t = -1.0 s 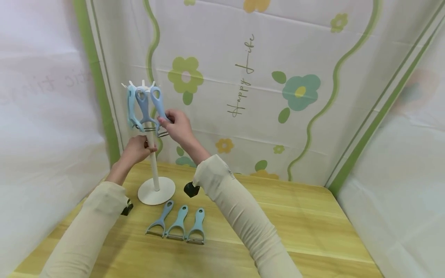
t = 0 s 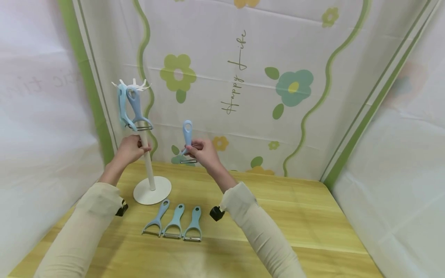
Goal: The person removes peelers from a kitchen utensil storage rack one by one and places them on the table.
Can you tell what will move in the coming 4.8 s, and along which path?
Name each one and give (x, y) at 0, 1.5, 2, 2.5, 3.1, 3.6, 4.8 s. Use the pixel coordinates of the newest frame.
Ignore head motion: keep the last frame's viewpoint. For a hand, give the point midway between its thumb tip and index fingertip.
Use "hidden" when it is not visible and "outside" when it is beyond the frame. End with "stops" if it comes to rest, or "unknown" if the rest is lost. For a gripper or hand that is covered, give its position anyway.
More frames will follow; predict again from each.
periwinkle blue peeler: (188, 141) (212, 182) (215, 200) (214, 213) (215, 218) (213, 221) (212, 224)
right hand: (184, 147) (210, 188) (213, 205) (213, 216) (214, 222) (214, 222) (219, 204)

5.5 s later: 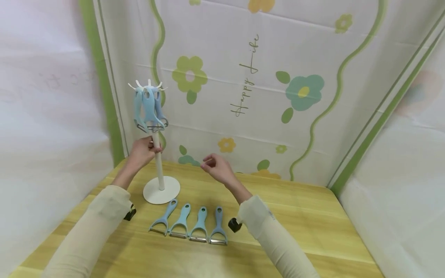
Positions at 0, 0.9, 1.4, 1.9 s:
periwinkle blue peeler: (160, 109) (160, 109) (168, 107) (172, 102)
right hand: (201, 164) (161, 110) (162, 112) (168, 106)

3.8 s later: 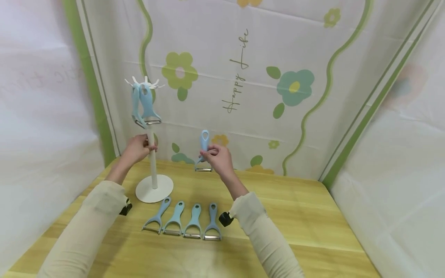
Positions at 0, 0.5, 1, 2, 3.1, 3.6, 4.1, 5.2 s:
periwinkle blue peeler: (204, 150) (211, 163) (218, 174) (228, 201) (233, 216) (230, 217) (229, 221) (227, 224)
right hand: (200, 151) (207, 165) (215, 177) (226, 203) (230, 220) (229, 221) (229, 222) (210, 193)

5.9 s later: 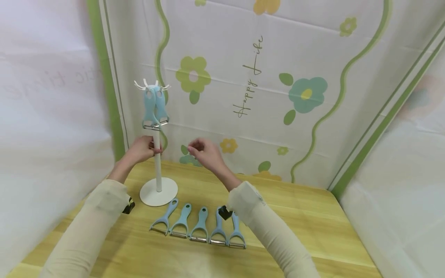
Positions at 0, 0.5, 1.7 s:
light blue peeler: (161, 106) (161, 106) (173, 99)
right hand: (186, 148) (166, 109) (171, 100)

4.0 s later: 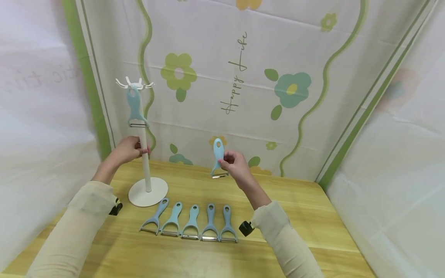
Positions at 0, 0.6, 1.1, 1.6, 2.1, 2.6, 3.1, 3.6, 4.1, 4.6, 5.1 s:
light blue peeler: (219, 158) (228, 175) (238, 191) (243, 203) (246, 215) (247, 219) (245, 221) (244, 221) (241, 228) stops
right hand: (218, 162) (228, 179) (237, 194) (244, 206) (249, 219) (250, 223) (248, 223) (248, 221) (249, 206) (231, 187) (193, 162)

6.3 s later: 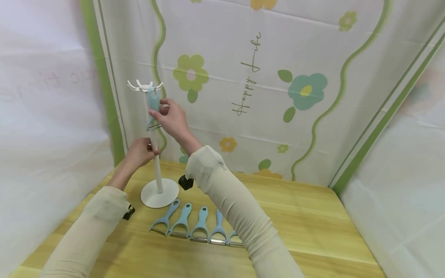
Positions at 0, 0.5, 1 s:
pale turquoise peeler: (154, 109) (161, 110) (163, 105)

